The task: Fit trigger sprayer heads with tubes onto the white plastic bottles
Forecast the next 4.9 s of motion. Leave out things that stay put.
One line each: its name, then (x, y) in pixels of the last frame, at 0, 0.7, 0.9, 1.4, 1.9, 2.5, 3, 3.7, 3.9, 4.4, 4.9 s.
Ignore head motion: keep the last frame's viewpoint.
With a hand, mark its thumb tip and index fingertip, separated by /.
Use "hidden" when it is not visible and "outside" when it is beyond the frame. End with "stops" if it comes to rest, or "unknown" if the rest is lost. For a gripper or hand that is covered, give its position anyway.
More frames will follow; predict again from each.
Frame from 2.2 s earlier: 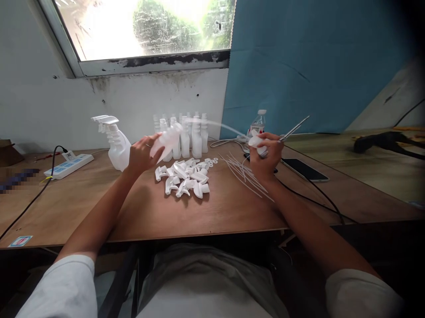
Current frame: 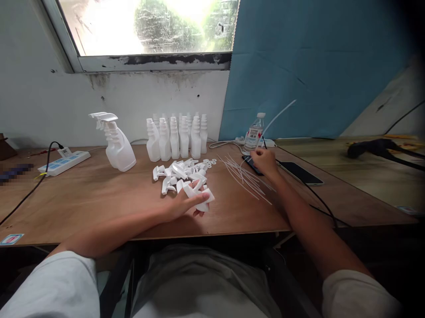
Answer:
white trigger sprayer head: (200, 195) (200, 190) (198, 190) (197, 185) (198, 187) (199, 189) (198, 189) (197, 187) (198, 187) (198, 184) (162, 166)
thin white dip tube: (276, 117) (246, 168) hidden hidden hidden hidden hidden hidden hidden hidden hidden
metal tweezers: (264, 143) (251, 148) (229, 145) (219, 169) (220, 181) (219, 174) (214, 173) (210, 173) (207, 171) (226, 160) (225, 159)
left hand: (211, 196)/(204, 199) (203, 201)/(209, 188) (198, 198)/(206, 186) (195, 192)/(204, 183) (196, 195)/(204, 187) (191, 197)/(202, 188) (190, 195)/(204, 187) (190, 190)/(203, 184) (192, 190)/(206, 184) (202, 191)/(205, 178) (163, 169)/(166, 159)
right hand: (250, 152)/(255, 159) (240, 149)/(250, 154) (248, 127)/(232, 146) (212, 162)/(214, 173) (215, 181)/(216, 190) (218, 168)/(216, 176) (216, 163)/(216, 168) (212, 162)/(212, 167) (210, 163)/(208, 165) (223, 150)/(222, 155) (221, 151)/(220, 156)

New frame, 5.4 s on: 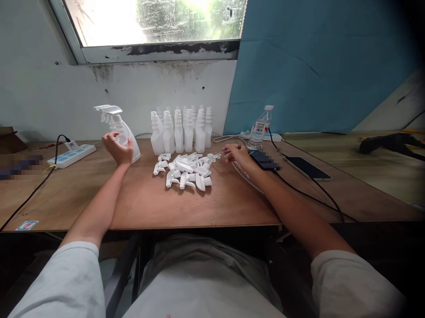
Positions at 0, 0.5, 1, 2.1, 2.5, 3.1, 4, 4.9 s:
white plastic bottle: (129, 143) (128, 143) (132, 138) (174, 145) (180, 158) (160, 143) (145, 132) (147, 127)
white trigger sprayer head: (113, 111) (115, 111) (129, 112) (219, 155) (218, 154) (247, 131) (251, 130) (244, 133)
thin white dip tube: hidden hidden hidden hidden hidden (205, 118) (229, 91) (223, 95)
metal tweezers: (229, 152) (229, 152) (228, 150) (212, 146) (217, 140) (275, 110) (268, 119) (262, 119)
left hand: (131, 140)/(120, 135) (133, 143)/(121, 140) (137, 147)/(127, 141) (178, 160)/(184, 149) (173, 165)/(176, 152) unknown
right hand: (225, 145)/(224, 150) (227, 143)/(224, 150) (231, 135)/(223, 149) (211, 158)/(213, 154) (216, 152)/(208, 152) (240, 135)/(244, 129) (243, 131)/(249, 128) (237, 134)/(245, 130)

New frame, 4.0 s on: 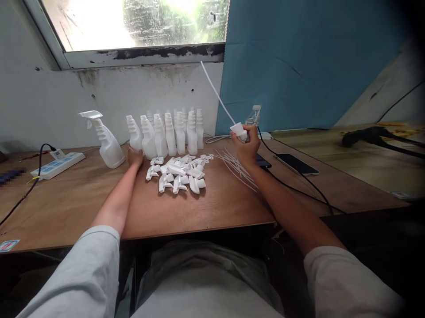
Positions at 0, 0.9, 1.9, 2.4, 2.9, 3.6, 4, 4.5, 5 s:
white trigger sprayer head: (239, 132) (234, 134) (203, 154) (197, 168) (204, 185) (216, 210) (205, 189) (201, 187) (200, 184)
thin white dip tube: (216, 94) (211, 98) (224, 100) (192, 108) (206, 129) (266, 103) (244, 165) hidden hidden
metal tweezers: (255, 119) (250, 120) (208, 152) (211, 158) (209, 166) (241, 131) (242, 153) (219, 159) (222, 165)
left hand: (142, 151)/(134, 147) (146, 152)/(143, 147) (200, 166)/(193, 160) (205, 175)/(204, 178) (211, 182)/(210, 181) (221, 206)/(219, 203) (215, 198)/(211, 186) (212, 190)/(212, 181) (210, 187)/(209, 178)
right hand: (232, 132)/(238, 129) (227, 135)/(234, 131) (205, 153)/(208, 153) (203, 161)/(198, 161) (200, 168)/(205, 173) (234, 124)/(239, 136) (231, 159)/(244, 155) (227, 140)/(218, 155) (220, 159)/(219, 165)

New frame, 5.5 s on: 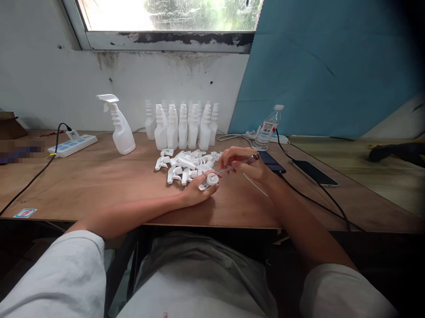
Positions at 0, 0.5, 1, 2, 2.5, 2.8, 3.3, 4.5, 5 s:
white trigger sprayer head: (211, 180) (210, 180) (212, 184) (213, 186) (213, 194) (213, 191) (212, 184) (170, 204) (171, 194)
white trigger sprayer head: (108, 99) (108, 99) (108, 99) (108, 99) (108, 99) (108, 99) (108, 99) (108, 99) (121, 98)
metal tweezers: (238, 165) (237, 178) (235, 162) (223, 172) (221, 174) (221, 171) (236, 150) (215, 157) (199, 179)
left hand: (219, 185)/(220, 177) (219, 186)/(217, 185) (221, 190)/(222, 187) (226, 195)/(225, 192) (224, 200)/(229, 204) (224, 197)/(229, 200) (225, 193)/(229, 187) (126, 140)/(107, 136) (125, 139)/(115, 134)
right hand: (230, 164)/(227, 168) (223, 178)/(234, 184) (231, 163)/(241, 167) (225, 161)/(232, 162) (222, 165)/(228, 165) (221, 163)/(227, 166) (242, 146)/(244, 147) (210, 163)/(201, 160) (187, 188)/(174, 185)

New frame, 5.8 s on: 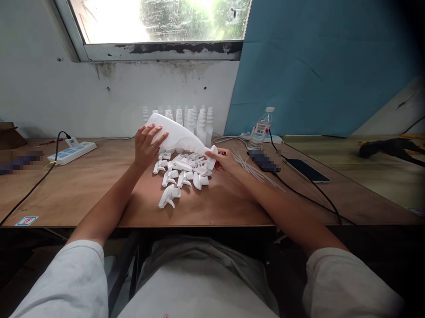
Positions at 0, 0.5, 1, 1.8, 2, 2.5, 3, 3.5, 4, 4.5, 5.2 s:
white plastic bottle: (175, 136) (177, 148) (140, 145) (150, 134) stops
white trigger sprayer head: (211, 158) (218, 152) (235, 132) (226, 139) (225, 142) (206, 150) (195, 165) (202, 166) (214, 180) (210, 188) (203, 182)
thin white dip tube: hidden hidden (195, 124) (197, 114) (201, 117) (198, 100) (233, 121) (214, 121) (266, 109) hidden hidden
metal tweezers: (216, 151) (227, 135) (262, 122) (236, 145) (234, 145) (220, 156) (214, 154) (217, 155) (260, 132) (250, 139) (230, 166)
left hand: (163, 141)/(166, 134) (167, 151)/(163, 141) (129, 139)/(134, 144) (152, 147)/(147, 143) (145, 143)/(141, 140) (201, 157)/(199, 154) (201, 167)/(197, 165) (212, 169)/(210, 170) (225, 188)/(223, 181) (218, 198)/(220, 187) (213, 186)/(213, 179)
right hand: (206, 152)/(208, 157) (211, 156)/(210, 148) (230, 137)/(231, 131) (222, 141)/(226, 137) (220, 142)/(224, 141) (205, 153)/(211, 149) (202, 159)/(201, 159) (205, 157)/(212, 166) (247, 137)/(251, 143) (245, 128)/(235, 141) (220, 165)/(219, 167)

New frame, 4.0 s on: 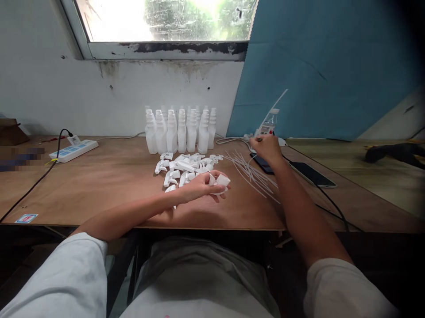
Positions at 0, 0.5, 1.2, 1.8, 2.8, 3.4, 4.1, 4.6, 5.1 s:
white trigger sprayer head: (220, 183) (214, 191) (207, 185) (206, 185) (202, 180) (207, 185) (207, 184) (171, 147) (146, 154)
metal tweezers: (264, 134) (254, 141) (234, 168) (228, 188) (230, 169) (222, 171) (219, 167) (234, 156) (235, 156)
left hand: (229, 191)/(226, 184) (221, 201)/(223, 190) (215, 189)/(215, 182) (212, 190)/(213, 185) (212, 182)/(207, 184) (219, 189)/(212, 190) (223, 191)/(212, 191) (181, 150)/(176, 148) (156, 160)/(151, 156)
right hand: (250, 139)/(254, 145) (250, 130)/(239, 143) (224, 167)/(222, 169) (216, 184)/(226, 191) (226, 166)/(224, 171) (221, 166)/(223, 168) (218, 162)/(217, 162) (228, 152)/(229, 155) (232, 153)/(232, 161)

